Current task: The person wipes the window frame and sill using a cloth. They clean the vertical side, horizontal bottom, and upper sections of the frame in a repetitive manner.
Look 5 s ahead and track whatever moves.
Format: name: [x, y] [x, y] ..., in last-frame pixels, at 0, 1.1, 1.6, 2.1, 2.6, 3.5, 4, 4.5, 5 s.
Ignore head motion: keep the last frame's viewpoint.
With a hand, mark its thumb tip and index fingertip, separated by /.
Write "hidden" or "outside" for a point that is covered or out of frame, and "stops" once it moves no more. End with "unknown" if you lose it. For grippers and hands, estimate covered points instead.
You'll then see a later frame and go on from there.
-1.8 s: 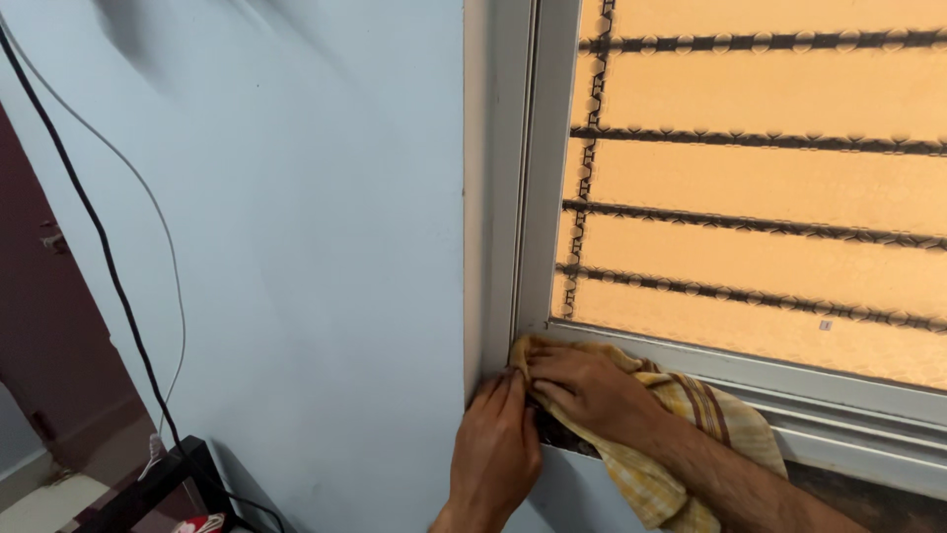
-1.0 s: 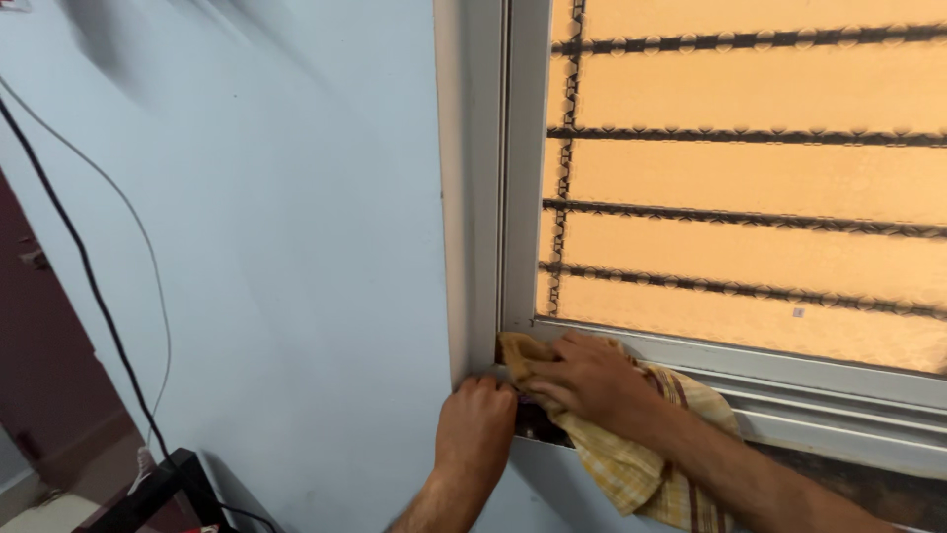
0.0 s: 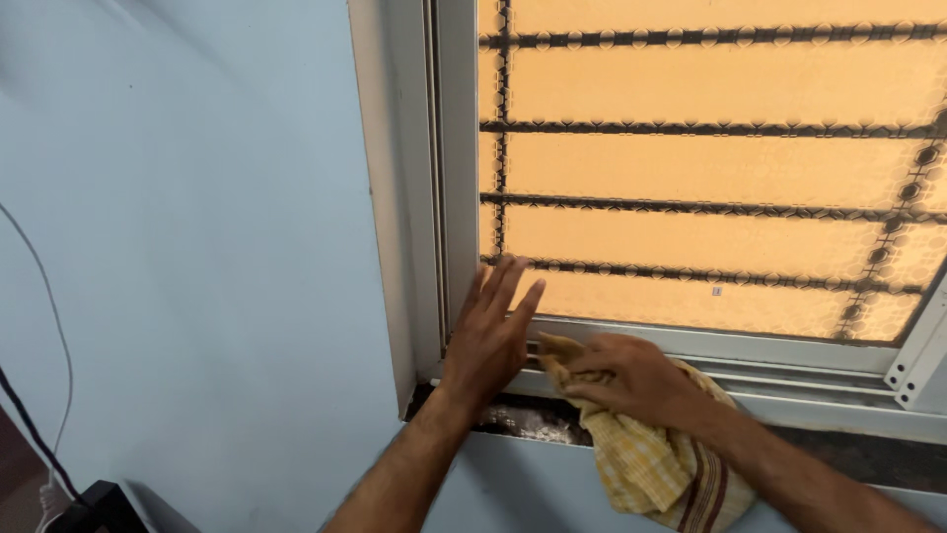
yellow checked cloth: [651, 444] [642, 439] [691, 431] [655, 443] [722, 437] [775, 461] [916, 486] outside [705, 319]
left hand: [518, 309]/[535, 278] [522, 287]/[510, 235] [528, 293]/[510, 233] stops
right hand: [571, 395]/[569, 376] [561, 398]/[559, 386] [578, 401]/[585, 374] [620, 399]/[611, 389] [629, 407]/[635, 350] [699, 415]/[692, 388] [898, 421]/[864, 402] outside [671, 342]/[668, 322]

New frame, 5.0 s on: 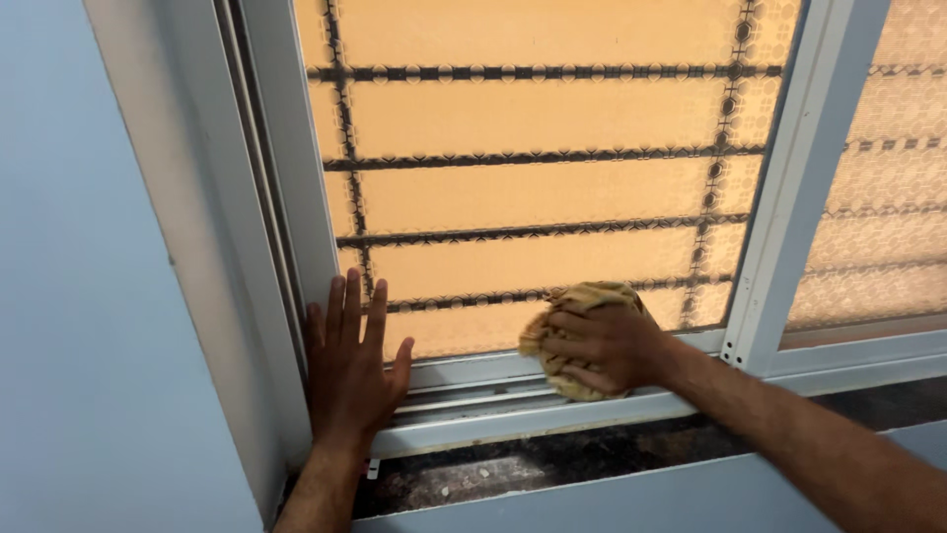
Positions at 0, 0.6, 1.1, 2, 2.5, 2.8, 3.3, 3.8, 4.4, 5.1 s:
yellow checked cloth: [580, 335] [561, 294] [559, 230] [521, 311] [542, 287] [522, 217] [379, 252] [354, 221] [322, 152] [306, 128]
left hand: [407, 341]/[379, 281] [408, 341]/[379, 281] [421, 296]/[395, 240] [387, 298]/[340, 251] [381, 298]/[336, 254] [369, 300]/[320, 257] [407, 324]/[343, 267] [412, 324]/[354, 271] [407, 321]/[336, 269] [400, 321]/[321, 272]
right hand: [555, 362]/[549, 343] [538, 297]/[549, 247] [535, 207]/[552, 164] [518, 326]/[503, 308] [527, 286]/[517, 248] [514, 189]/[514, 159] [361, 234]/[350, 204] [326, 207]/[314, 179] [282, 101]/[282, 77] [260, 80]/[258, 29]

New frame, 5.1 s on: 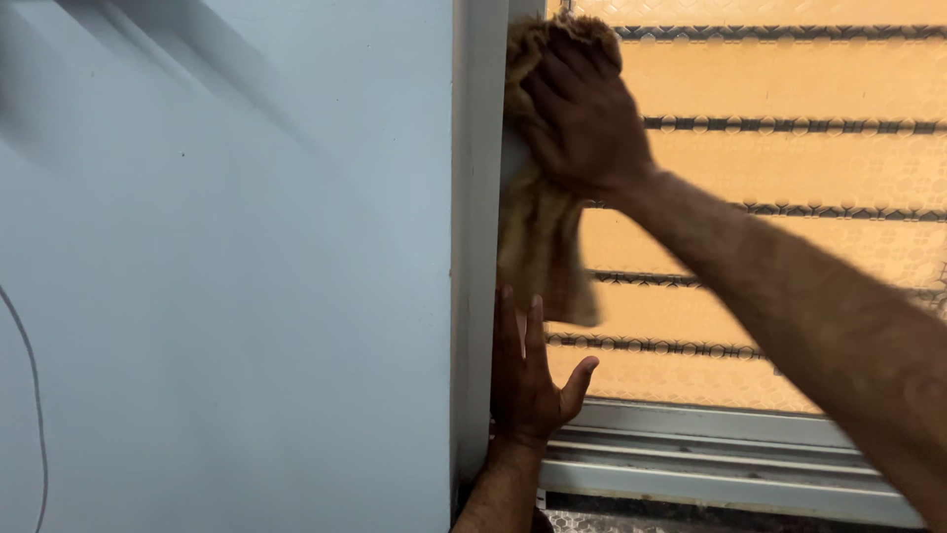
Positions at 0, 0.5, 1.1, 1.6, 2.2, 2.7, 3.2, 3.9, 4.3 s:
yellow checked cloth: [547, 170] [563, 179] [588, 254] [566, 213] [662, 157] [602, 114] [586, 3] [555, 119] [561, 37]
left hand: [597, 358]/[537, 300] [598, 355]/[536, 296] [597, 355]/[545, 298] [642, 271]/[577, 210] [652, 180]/[672, 147] [685, 119]/[678, 70] outside [536, 34]/[549, 20] [633, 177]/[591, 116]
right hand: [521, 128]/[527, 87] [547, 136]/[536, 108] [563, 233]/[546, 207] [627, 185]/[587, 189] [770, 154]/[814, 68] [770, 159]/[811, 74] [777, 158]/[821, 76] [778, 160]/[820, 80] [801, 155]/[837, 74]

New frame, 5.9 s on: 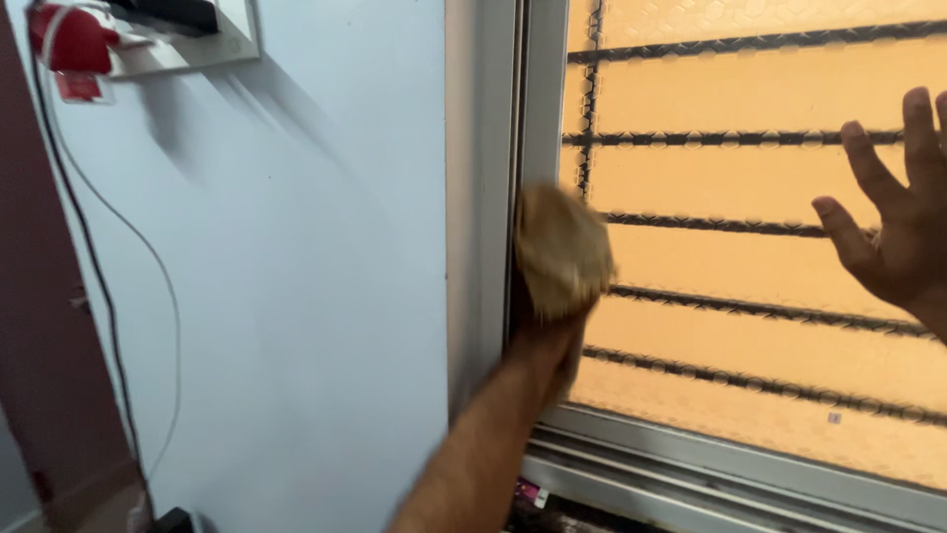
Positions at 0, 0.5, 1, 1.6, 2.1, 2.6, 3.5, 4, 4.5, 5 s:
yellow checked cloth: [559, 259] [586, 310] [576, 437] [681, 479] [710, 485] [857, 381] [721, 454] [795, 468] [800, 466] [882, 499]
left hand: [631, 262]/[570, 189] [628, 349]/[587, 262] [571, 442]/[571, 441] outside/[717, 496] [815, 523]/[812, 490] [846, 343]/[845, 314] [611, 362]/[610, 320] [586, 351]/[572, 306] [577, 346]/[571, 304] [576, 350]/[570, 306]
right hand: [826, 205]/[858, 142] [826, 208]/[858, 149] [832, 210]/[857, 148] [828, 213]/[854, 152] [825, 212]/[852, 150] [876, 436]/[910, 388] [631, 457]/[634, 430] [745, 473]/[755, 449] [741, 488]/[759, 457] [802, 503]/[849, 474]

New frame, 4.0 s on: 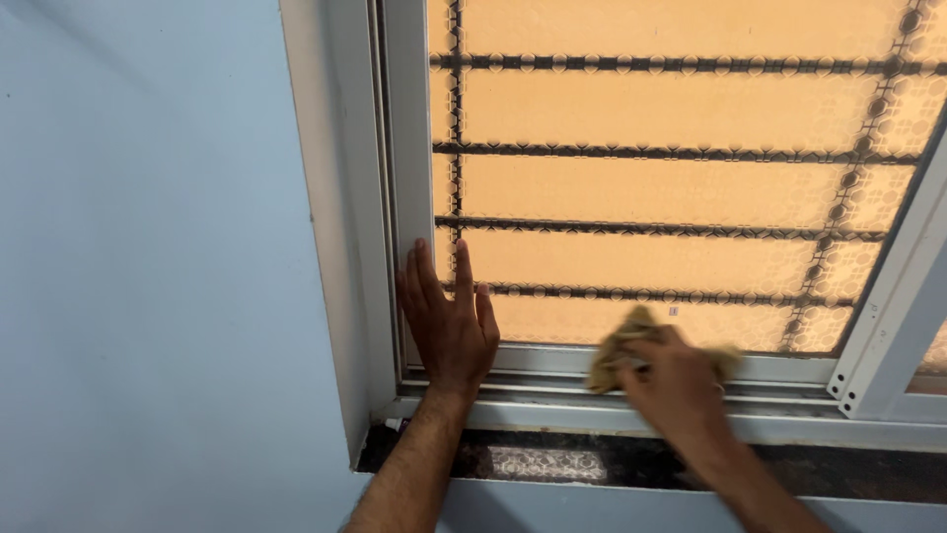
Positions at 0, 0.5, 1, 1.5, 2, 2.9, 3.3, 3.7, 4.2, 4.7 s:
yellow checked cloth: [651, 355] [654, 353] [708, 365] [821, 336] [822, 340] [800, 371] [660, 380] [774, 369] [732, 365] [628, 364]
right hand: [616, 368]/[621, 347] [614, 381]/[625, 352] [656, 382]/[686, 352] [780, 369]/[816, 371] [810, 367]/[836, 358] [792, 400]/[794, 368] [656, 392]/[642, 370] [753, 379]/[753, 353] [716, 383]/[707, 369] [589, 381]/[587, 364]

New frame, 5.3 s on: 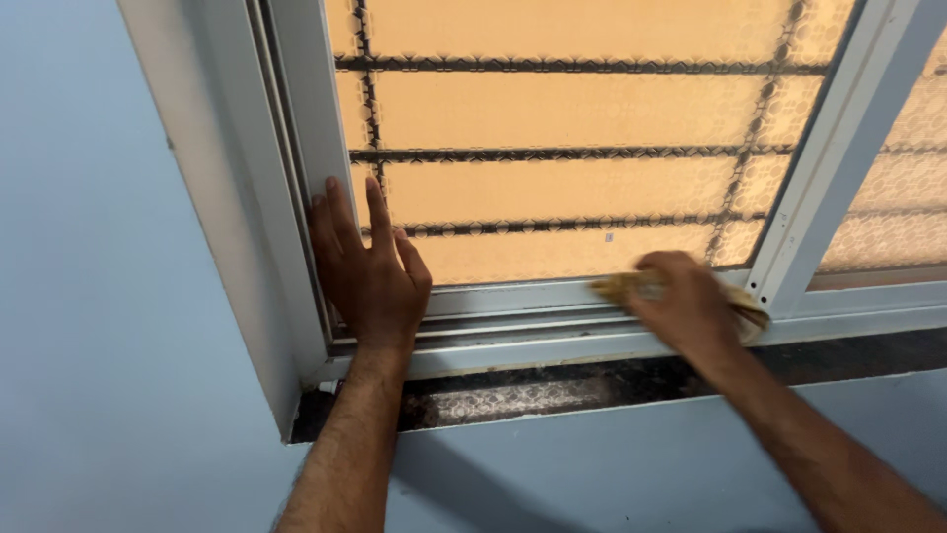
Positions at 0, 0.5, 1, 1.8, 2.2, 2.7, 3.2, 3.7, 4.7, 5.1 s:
yellow checked cloth: [678, 296] [713, 276] [603, 294] [716, 269] [720, 268] [628, 290] [640, 286] [538, 302] [518, 293] [481, 301]
left hand: [395, 229]/[371, 176] [399, 227]/[372, 175] [397, 227]/[371, 177] [394, 227]/[366, 176] [396, 226]/[363, 175] [393, 228]/[362, 177] [396, 226]/[363, 177] [387, 226]/[355, 181] [381, 229]/[356, 191] [383, 229]/[356, 191]
right hand: [625, 297]/[637, 272] [695, 292]/[700, 273] [585, 305]/[587, 292] [691, 276]/[698, 275] [710, 276]/[727, 274] [600, 299]/[599, 279] [631, 290]/[638, 262] [520, 315]/[503, 284] [508, 316]/[503, 282] [427, 325]/[407, 311]

